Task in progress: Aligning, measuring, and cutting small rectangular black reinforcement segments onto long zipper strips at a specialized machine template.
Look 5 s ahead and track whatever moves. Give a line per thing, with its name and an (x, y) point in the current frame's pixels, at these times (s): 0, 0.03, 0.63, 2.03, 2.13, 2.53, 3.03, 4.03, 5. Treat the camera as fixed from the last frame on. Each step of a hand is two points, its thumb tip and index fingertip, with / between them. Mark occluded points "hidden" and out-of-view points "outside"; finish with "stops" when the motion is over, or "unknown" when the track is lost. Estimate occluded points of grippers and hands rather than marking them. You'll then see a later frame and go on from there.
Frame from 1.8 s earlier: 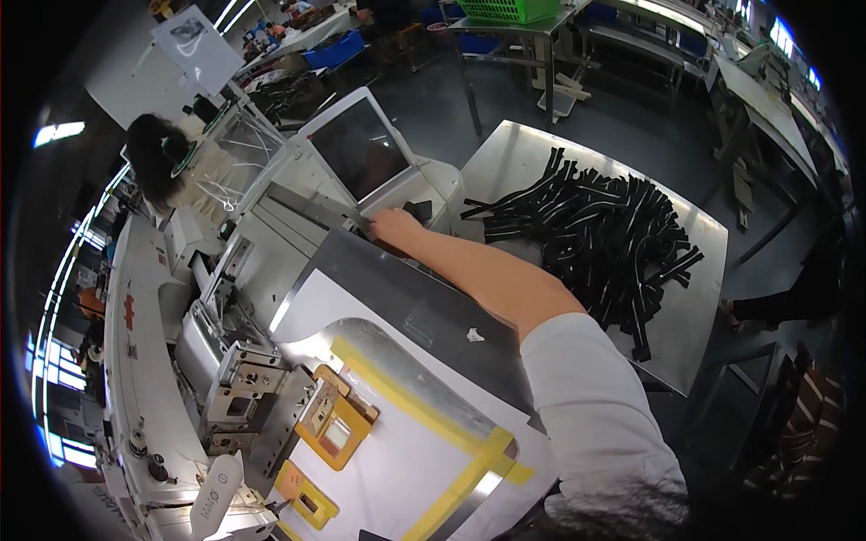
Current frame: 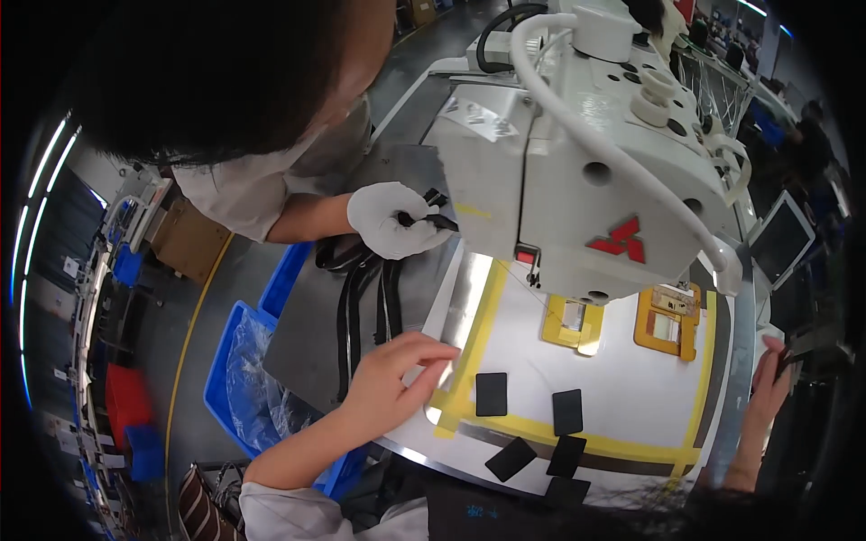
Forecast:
black thread snips: (782, 362) (769, 377) (560, 400) (584, 398) (584, 397) (587, 397) (589, 397) (587, 399) (575, 397)
left hand: (433, 358)/(445, 347) (445, 364)/(460, 353) (483, 399)/(495, 385) (486, 406)/(502, 393) (487, 406)/(502, 395) (488, 410)/(504, 394) (488, 414)/(507, 402) stops
right hand: (772, 350)/(765, 340) (758, 368)/(753, 356) (549, 414)/(564, 393) (572, 412)/(583, 392) (572, 412)/(583, 392) (574, 413)/(586, 391) (576, 411)/(589, 392) (574, 412)/(587, 393) (563, 411)/(579, 394)

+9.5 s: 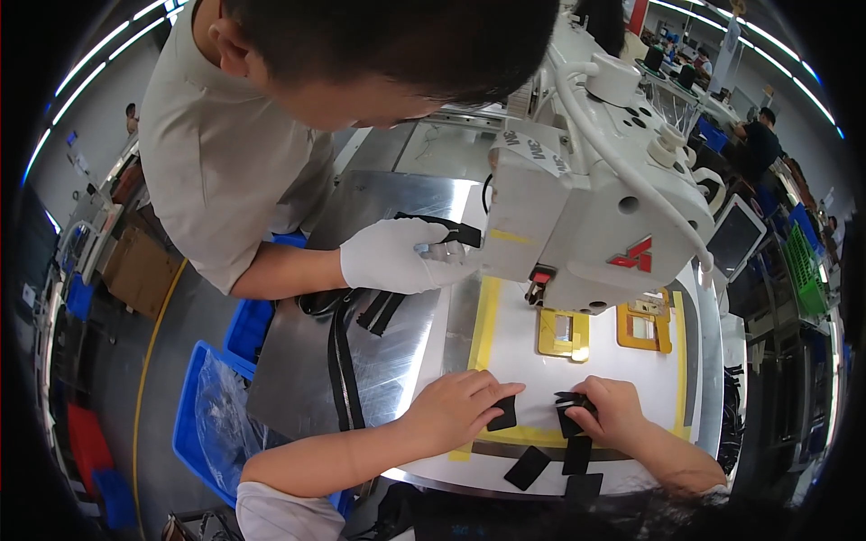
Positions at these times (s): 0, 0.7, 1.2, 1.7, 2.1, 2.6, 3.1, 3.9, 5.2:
black thread snips: (574, 399) (704, 293) (700, 302) stops
black rectangular patch: (503, 413) (498, 395) (503, 411) (533, 416) (546, 411) (544, 402) (546, 408) (550, 416) (551, 417)
black rectangular patch: (571, 422) (571, 422) (571, 422) (553, 456) stops
left hand: (498, 417)/(519, 386) (486, 392)/(505, 377) (494, 411)/(510, 395) (530, 417)/(540, 400) (542, 419)/(542, 396) (537, 414)/(542, 395) (534, 416)/(540, 401) (531, 423)/(543, 410) (531, 427)/(544, 411)
right hand: (565, 416)/(578, 397) (700, 296)/(704, 284) (651, 378)/(649, 356) (560, 446)/(555, 424) (552, 427)/(559, 414) (550, 412)/(561, 399) (552, 416)/(557, 402) (556, 421)/(562, 411) (552, 423)/(562, 412)

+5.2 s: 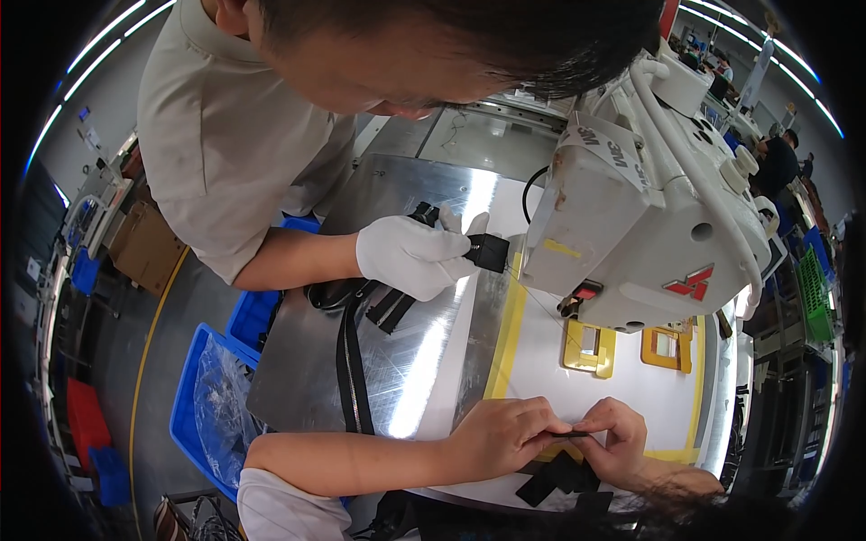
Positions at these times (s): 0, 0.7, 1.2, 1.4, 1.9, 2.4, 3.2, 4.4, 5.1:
black thread snips: (723, 325) (723, 325) (723, 325) (723, 325) (723, 325) (723, 325) (717, 307) (583, 459) (581, 460)
black rectangular patch: (570, 433) (565, 425) (564, 426) (563, 427) (562, 424) (542, 410) (539, 455) stops
left hand: (548, 441)/(564, 426) (554, 431)/(553, 420) (552, 435)/(554, 423) (553, 434)/(553, 423) (553, 431)/(551, 422) (539, 415)/(539, 405) (521, 447)/(539, 403) (449, 416)/(461, 398) (473, 354)/(472, 346)
right hand: (569, 437)/(580, 428) (567, 432)/(576, 423) (566, 433)/(578, 426) (567, 434)/(578, 427) (567, 432)/(576, 425) (554, 425)/(552, 399) (727, 311)/(725, 306) (570, 477)/(575, 446) (567, 478)/(574, 447)

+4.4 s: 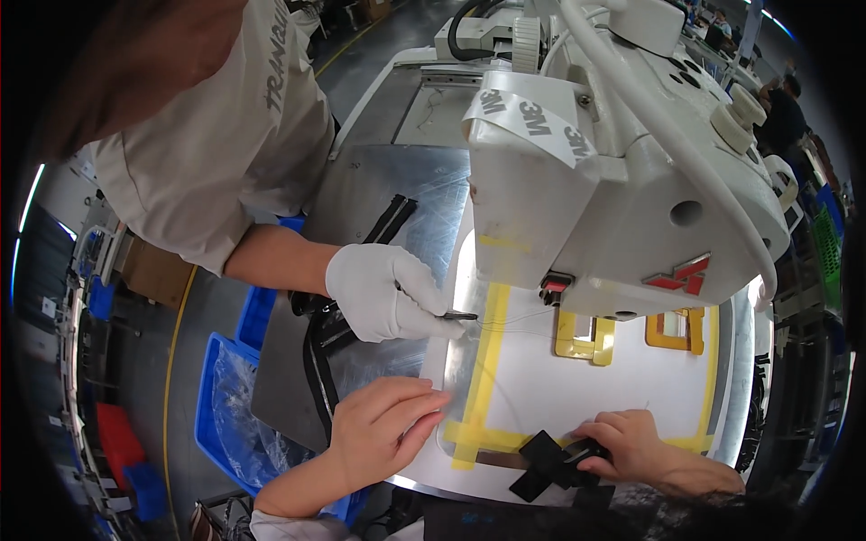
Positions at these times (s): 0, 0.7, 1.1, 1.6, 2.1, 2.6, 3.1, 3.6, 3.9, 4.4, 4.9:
black thread snips: (585, 450) (580, 453) (536, 414) (620, 383) (725, 336) (719, 324) (719, 321) (723, 323) (723, 332) stops
black rectangular patch: (541, 449) (541, 449) (541, 449) (541, 449) (566, 447) (566, 446) (559, 421) (564, 419) (570, 412) (560, 395) (543, 428)
long black zipper strip: (311, 306) (311, 306) (311, 306) (311, 306) (311, 306) (311, 306) (311, 306) (311, 306) (311, 306) (311, 306) (321, 332)
left hand: (436, 413)/(443, 396) (455, 349)/(454, 341) (456, 410)/(460, 402) (486, 465)/(500, 437) (542, 459)/(571, 425) (553, 450)/(566, 432) (561, 425)/(558, 410) (548, 425)/(559, 409) (555, 415)/(553, 395) (551, 401)/(553, 390) (447, 351)/(441, 317)
right hand: (572, 468)/(578, 436) (568, 470)/(575, 437) (531, 431)/(565, 413) (611, 401)/(625, 377) (724, 332)/(728, 320) (719, 320)/(722, 304) (722, 319)/(722, 304) (723, 317)/(723, 300) (738, 332)/(742, 311) (564, 406)/(581, 392) (549, 460)/(560, 422)

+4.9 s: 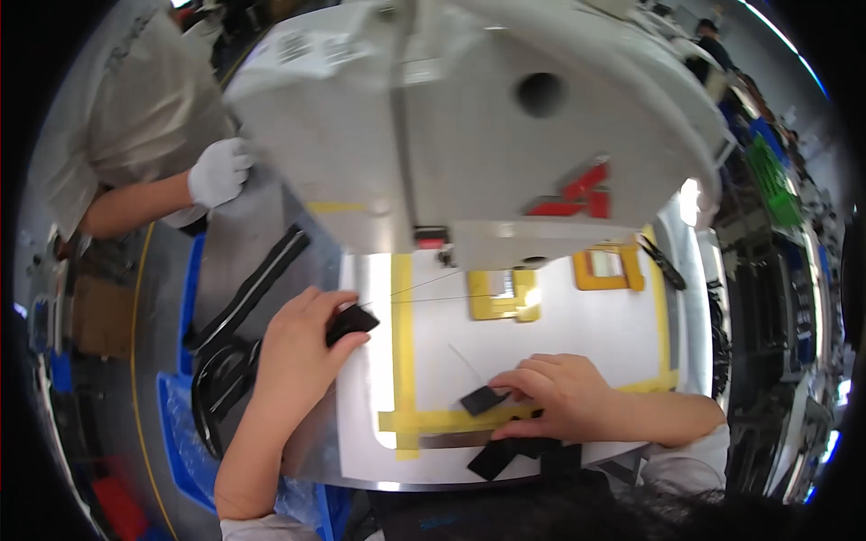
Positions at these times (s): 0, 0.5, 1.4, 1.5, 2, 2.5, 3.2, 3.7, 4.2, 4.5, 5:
black thread snips: (662, 262) (669, 251) (447, 354) (463, 348) (335, 388) (388, 389) (399, 378) (404, 391) (462, 372) (417, 391) (429, 385)
black rectangular patch: (483, 399) (473, 423) stops
long black zipper strip: (237, 352) (288, 390) (280, 405) (290, 404) (302, 405) (315, 404) (292, 445) (285, 445) (392, 343) (395, 342) (377, 365)
left hand: (362, 341)/(347, 307) (437, 413)/(434, 391) (443, 431)/(440, 411) (437, 432)/(447, 411) (440, 467)/(457, 446) (437, 468)/(437, 465) (393, 470)/(408, 452) (381, 392)/(382, 370) (395, 394)/(385, 390) (397, 399)/(391, 392) (346, 375)/(341, 369)
right hand: (501, 429)/(500, 388) (681, 259)/(679, 247) (465, 362)/(478, 344) (472, 360)/(487, 336) (372, 397)/(386, 366) (401, 410)/(408, 404) (419, 378)/(408, 352) (405, 422)/(395, 382) (461, 386)/(479, 341) (430, 396)/(450, 374) (434, 391)/(461, 364)

